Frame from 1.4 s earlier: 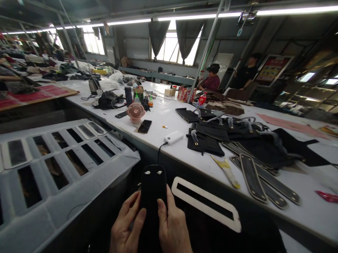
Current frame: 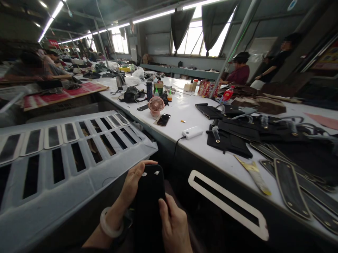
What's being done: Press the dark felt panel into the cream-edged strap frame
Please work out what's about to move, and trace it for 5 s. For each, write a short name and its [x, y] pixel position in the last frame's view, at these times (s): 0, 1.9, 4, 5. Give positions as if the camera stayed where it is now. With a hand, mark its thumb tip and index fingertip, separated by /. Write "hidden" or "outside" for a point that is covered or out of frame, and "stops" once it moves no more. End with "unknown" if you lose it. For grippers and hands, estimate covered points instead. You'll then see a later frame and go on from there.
black felt panel with metal tabs: [149, 207] [147, 213] [123, 193] [158, 202]
left hand: [144, 162]/[155, 163] [132, 171]/[149, 171] [85, 182]/[86, 169] [147, 206]/[150, 184]
right hand: [162, 203]/[157, 201] [152, 220]/[149, 224] unknown

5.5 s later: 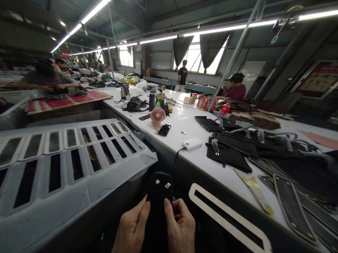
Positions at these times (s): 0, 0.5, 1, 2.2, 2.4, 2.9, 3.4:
black felt panel with metal tabs: [158, 213] [163, 206] [160, 213] [158, 224] [157, 220] [156, 213] [153, 213]
left hand: [149, 205]/[153, 188] [153, 200]/[156, 187] [145, 182]/[162, 183] [149, 181]/[165, 189] [146, 181]/[165, 187] [158, 190]/[162, 179] [148, 188]/[152, 179]

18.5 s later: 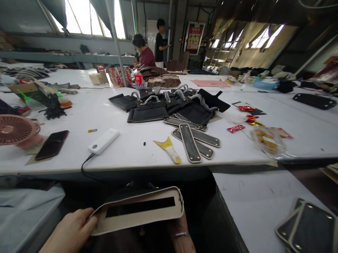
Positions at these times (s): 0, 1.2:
left hand: [97, 212]/[95, 227] [102, 214]/[89, 240]
right hand: [177, 192]/[165, 192] [181, 202]/[171, 209]

